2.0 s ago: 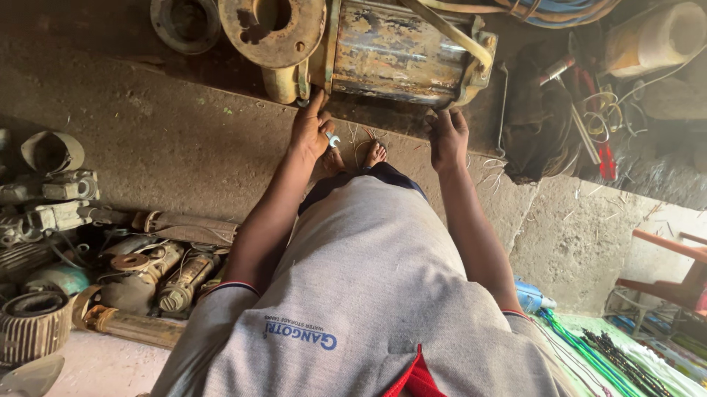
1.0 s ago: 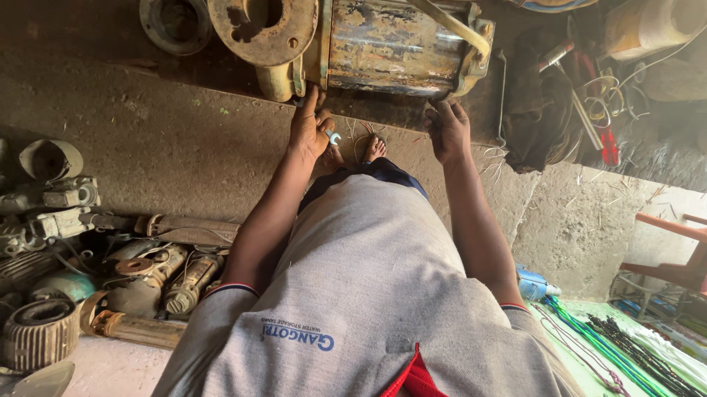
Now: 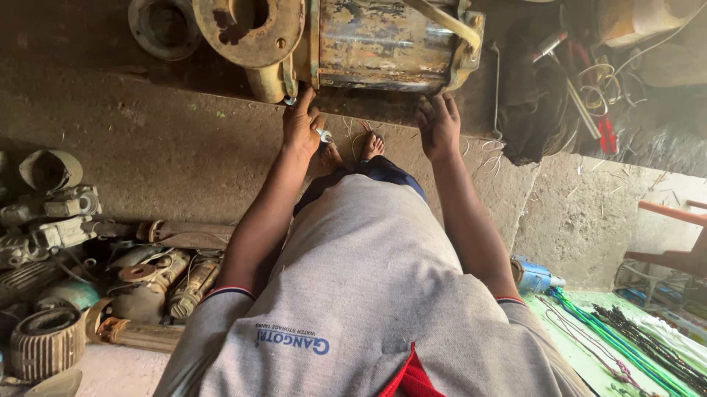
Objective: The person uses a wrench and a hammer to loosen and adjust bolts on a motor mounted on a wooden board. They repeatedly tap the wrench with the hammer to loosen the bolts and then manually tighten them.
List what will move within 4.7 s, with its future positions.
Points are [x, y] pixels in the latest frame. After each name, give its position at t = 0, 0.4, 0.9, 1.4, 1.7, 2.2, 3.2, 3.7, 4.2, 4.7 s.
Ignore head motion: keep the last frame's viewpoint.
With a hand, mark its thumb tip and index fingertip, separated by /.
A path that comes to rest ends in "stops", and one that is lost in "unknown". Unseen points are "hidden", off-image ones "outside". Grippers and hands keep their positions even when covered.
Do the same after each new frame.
left hand: [309, 89]/[308, 91] [309, 88]/[309, 93] [308, 87]/[310, 91] [307, 87]/[305, 91] [307, 86]/[304, 93] [306, 85]/[304, 90] [307, 84]/[303, 91] [309, 84]/[303, 91] [309, 84]/[304, 90] [316, 107]/[319, 102]

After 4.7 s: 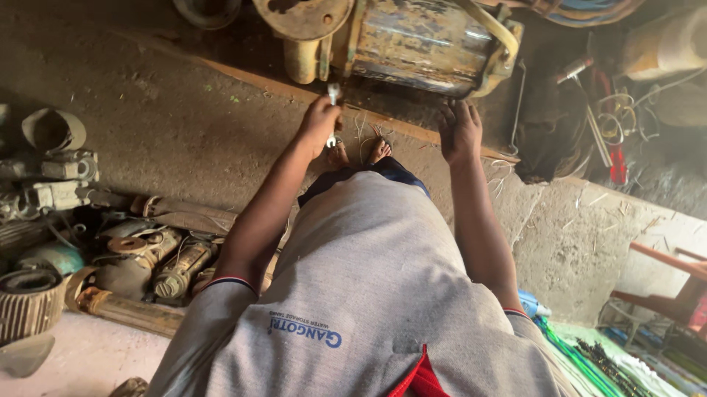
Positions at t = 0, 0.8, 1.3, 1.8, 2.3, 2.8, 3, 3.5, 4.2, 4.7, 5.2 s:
small silver open-end wrench: [333, 115] [335, 93] [337, 78] hidden hidden hidden hidden hidden hidden hidden [329, 85]
long offset ring wrench: [518, 107] [518, 107] [518, 107] [514, 93] [469, 136] [452, 148] [469, 135] [462, 133] [472, 139] [463, 130] [444, 144]
left hand: [340, 103]/[343, 99] [341, 94]/[337, 76] [338, 88]/[338, 73] [333, 85]/[335, 76] [336, 83]/[337, 76] [335, 83]/[336, 79] [336, 84]/[337, 79] [338, 85]/[338, 83] [339, 90]/[337, 76] [335, 84]/[335, 74] [332, 84]/[332, 75]
right hand: [461, 102]/[460, 100] [461, 102]/[461, 97] [458, 100]/[458, 102] [516, 102]/[526, 92] [463, 135]/[471, 113] [447, 132]/[454, 115] [462, 116]/[453, 111] [457, 140]/[468, 106] [466, 114]/[456, 114] [458, 137]/[468, 104] [441, 136]/[455, 106]

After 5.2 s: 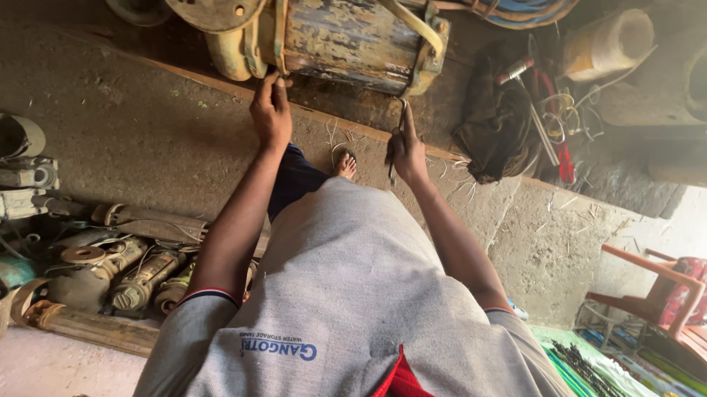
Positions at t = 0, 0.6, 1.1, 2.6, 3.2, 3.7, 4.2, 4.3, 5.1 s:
long offset ring wrench: [397, 141] [432, 138] [392, 143] [400, 140] [423, 144] [398, 144] [413, 139] [412, 142] [436, 113]
left hand: [280, 79]/[280, 69] [282, 84]/[283, 76] [282, 82]/[282, 74] [285, 83]/[283, 74] [282, 84]/[279, 75] [281, 81]/[279, 72] [280, 87]/[279, 78] [280, 87]/[280, 80] [292, 91]/[290, 75]
right hand: [396, 133]/[409, 103] [425, 121]/[420, 106] [395, 136]/[409, 105] [397, 135]/[411, 109] [415, 138]/[422, 111] [398, 139]/[409, 114] [417, 128]/[410, 109] [417, 131]/[413, 108] outside

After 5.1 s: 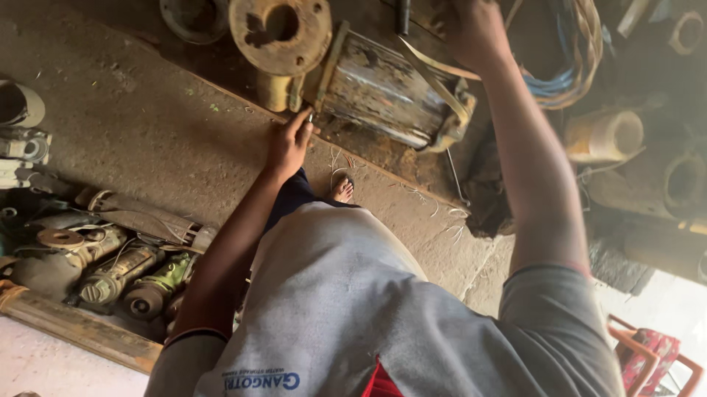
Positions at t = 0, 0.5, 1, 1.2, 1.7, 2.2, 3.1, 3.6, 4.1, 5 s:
small silver open-end wrench: [307, 120] [305, 119] [307, 116] [314, 120] [319, 106] [315, 104] [303, 112] [288, 117] [288, 108] [280, 111]
gray steel-handled hammer: [404, 15] [408, 68] [412, 140] [374, 200] [380, 139] [358, 148] [422, 219] [425, 196] [442, 194] [470, 156]
left hand: [312, 124]/[312, 108] [307, 127]/[307, 107] [305, 124]/[309, 101] [312, 127]/[318, 104] [315, 108]/[321, 85] [306, 107]/[320, 84] [303, 118]/[306, 96] [291, 118]/[293, 94] [289, 117]/[291, 94] [280, 115]/[281, 99]
right hand: [452, 16]/[448, 13] outside [442, 165]/[452, 139] [394, 199]/[410, 184] [380, 182]/[386, 168] [373, 169]/[388, 164] [417, 238]/[409, 241] [447, 213]/[433, 219] [438, 218]/[431, 232] [445, 173]/[453, 163]

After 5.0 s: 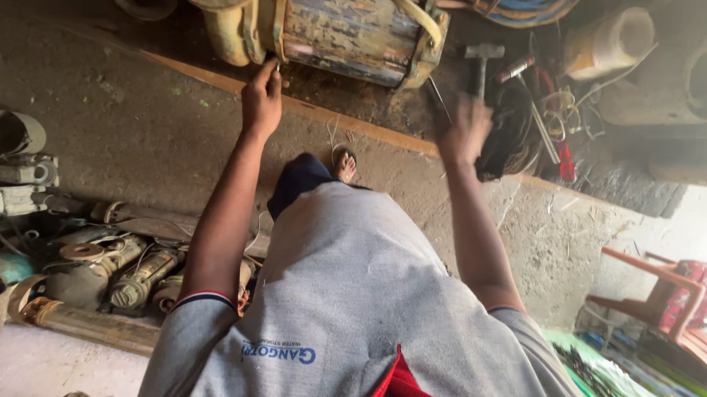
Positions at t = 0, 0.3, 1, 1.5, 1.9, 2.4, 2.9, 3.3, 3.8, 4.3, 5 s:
long offset ring wrench: [440, 101] [440, 93] [398, 114] [396, 130] [380, 121] [392, 121] [392, 108] [386, 115] [385, 114] [403, 107] [382, 119]
right hand: [456, 108]/[463, 94] [438, 98]/[451, 85] [403, 119]/[409, 89] [396, 115]/[397, 100] [389, 112]/[397, 91] [401, 108]/[397, 96] [392, 119]/[405, 89] [390, 119]/[403, 94] [396, 111]/[399, 89] [400, 123]/[410, 94] [386, 132]/[398, 108]

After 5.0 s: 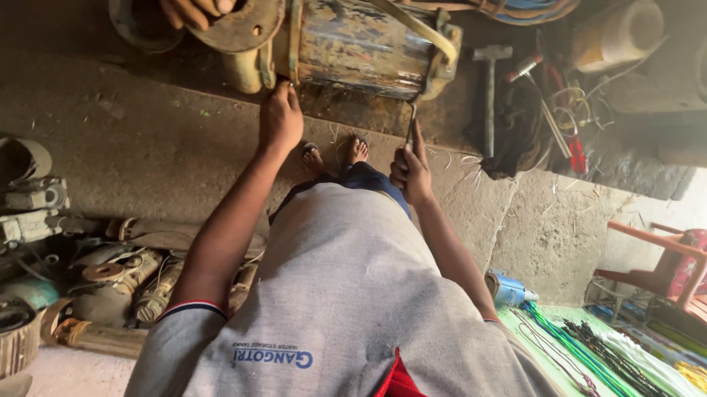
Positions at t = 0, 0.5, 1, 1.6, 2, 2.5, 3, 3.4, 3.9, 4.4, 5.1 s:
long offset ring wrench: [409, 141] [417, 139] [435, 134] [411, 138] [406, 136] [422, 141] [414, 129] [403, 137] [412, 141] [425, 141] [404, 141]
right hand: [405, 146]/[415, 120] [417, 135]/[419, 111] [427, 148]/[438, 118] [406, 142]/[415, 115] [407, 140]/[414, 116] [420, 132]/[417, 112] [406, 142]/[418, 113] [401, 144]/[409, 118] [418, 140]/[416, 118] [420, 148]/[426, 122] [403, 154]/[410, 128]

